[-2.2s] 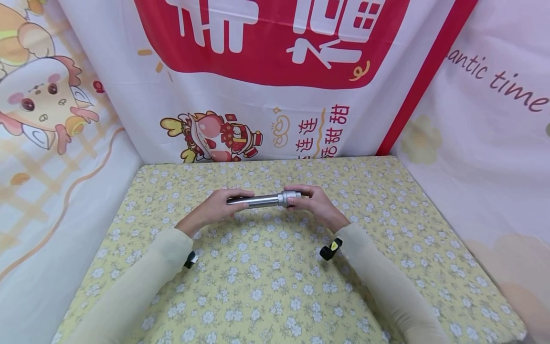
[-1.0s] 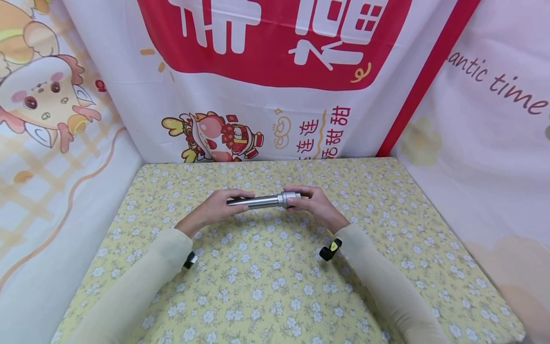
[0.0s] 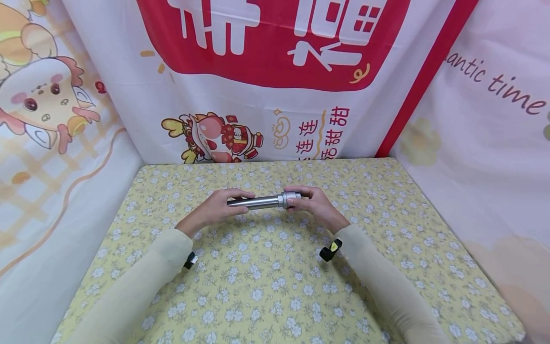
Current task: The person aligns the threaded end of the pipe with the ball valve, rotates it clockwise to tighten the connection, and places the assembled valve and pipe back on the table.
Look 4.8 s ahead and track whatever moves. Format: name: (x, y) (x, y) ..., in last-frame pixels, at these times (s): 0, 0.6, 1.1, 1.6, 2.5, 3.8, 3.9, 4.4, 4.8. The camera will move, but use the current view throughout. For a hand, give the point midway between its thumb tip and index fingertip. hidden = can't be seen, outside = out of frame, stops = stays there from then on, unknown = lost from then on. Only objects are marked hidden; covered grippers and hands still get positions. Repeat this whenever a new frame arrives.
silver metal pipe: (253, 203) (253, 203) (253, 203) (253, 203) (254, 203) (261, 199) (262, 198) (263, 189) (252, 183)
metal ball valve with lever handle: (291, 200) (292, 200) (292, 200) (291, 200) (292, 200) (297, 196) (296, 195) (294, 186) (281, 180)
left hand: (248, 203) (248, 203) (248, 200) (247, 202) (248, 205) (254, 201) (255, 200) (255, 190) (243, 184)
right hand: (281, 195) (281, 195) (281, 196) (281, 196) (281, 196) (285, 195) (285, 194) (283, 187) (271, 182)

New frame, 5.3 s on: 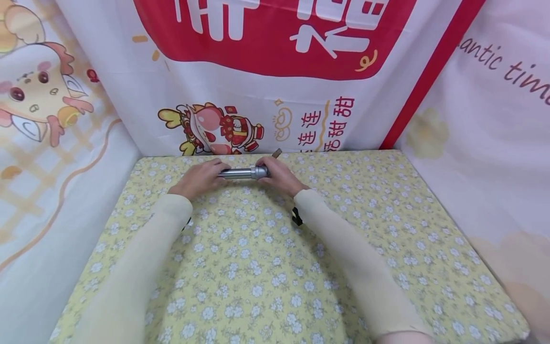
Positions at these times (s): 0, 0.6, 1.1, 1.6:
silver metal pipe: (234, 173) (219, 176) stops
metal ball valve with lever handle: (262, 172) (248, 172) stops
left hand: (225, 176) (210, 179) stops
right hand: (254, 173) (240, 174) stops

